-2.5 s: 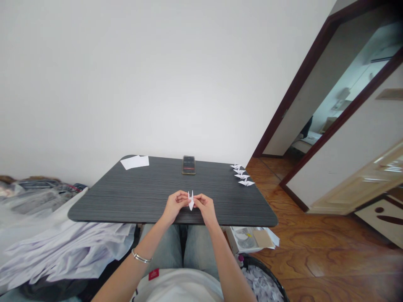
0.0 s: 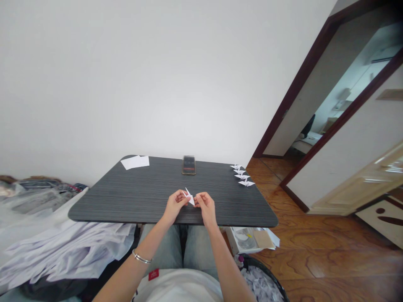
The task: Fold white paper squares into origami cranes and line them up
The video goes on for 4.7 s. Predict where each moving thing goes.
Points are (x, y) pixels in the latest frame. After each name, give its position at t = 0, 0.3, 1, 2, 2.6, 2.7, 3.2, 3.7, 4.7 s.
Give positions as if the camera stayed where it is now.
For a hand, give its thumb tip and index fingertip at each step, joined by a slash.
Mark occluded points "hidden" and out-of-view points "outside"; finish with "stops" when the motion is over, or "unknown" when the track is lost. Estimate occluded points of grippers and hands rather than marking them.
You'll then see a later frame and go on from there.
white origami paper crane: (190, 199) (190, 201) (191, 204) (191, 205) stops
left hand: (191, 198)/(189, 196) (193, 200)/(193, 198) (194, 201)/(193, 200) (193, 202)/(195, 201) (193, 201)/(194, 201) (193, 202)/(195, 201) (195, 205)/(195, 203) stops

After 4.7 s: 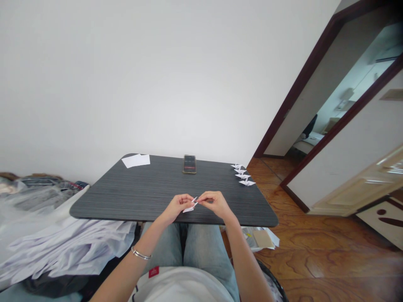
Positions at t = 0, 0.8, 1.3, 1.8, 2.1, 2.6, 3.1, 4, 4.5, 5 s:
white origami paper crane: (191, 206) (193, 198) (193, 199) (195, 199) stops
left hand: (195, 204)/(195, 203) (195, 202)/(193, 198) (192, 199)/(191, 196) (192, 200)/(192, 196) (192, 200)/(192, 196) (192, 200)/(192, 196) (195, 201)/(193, 200) (194, 199)/(190, 205) stops
right hand: (199, 202)/(196, 203) (202, 198)/(199, 198) (202, 194)/(199, 191) (198, 197)/(198, 194) (202, 196)/(202, 193) (205, 195)/(205, 192) (199, 197)/(200, 193) (200, 198)/(201, 204) stops

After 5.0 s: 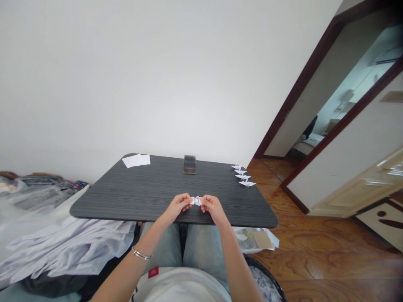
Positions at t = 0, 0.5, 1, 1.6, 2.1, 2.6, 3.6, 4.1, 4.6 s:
left hand: (194, 198)/(191, 205) (195, 203)/(195, 198) (196, 206)/(196, 201) (193, 204)/(194, 199) (193, 203)/(194, 199) (194, 205)/(195, 200) (195, 208)/(196, 202) (195, 206)/(196, 202) (194, 205)/(196, 201)
right hand: (201, 199)/(202, 205) (200, 198)/(200, 202) (197, 198)/(197, 204) (200, 198)/(199, 196) (201, 199)/(200, 197) (203, 200)/(201, 200) (205, 202)/(201, 203) stops

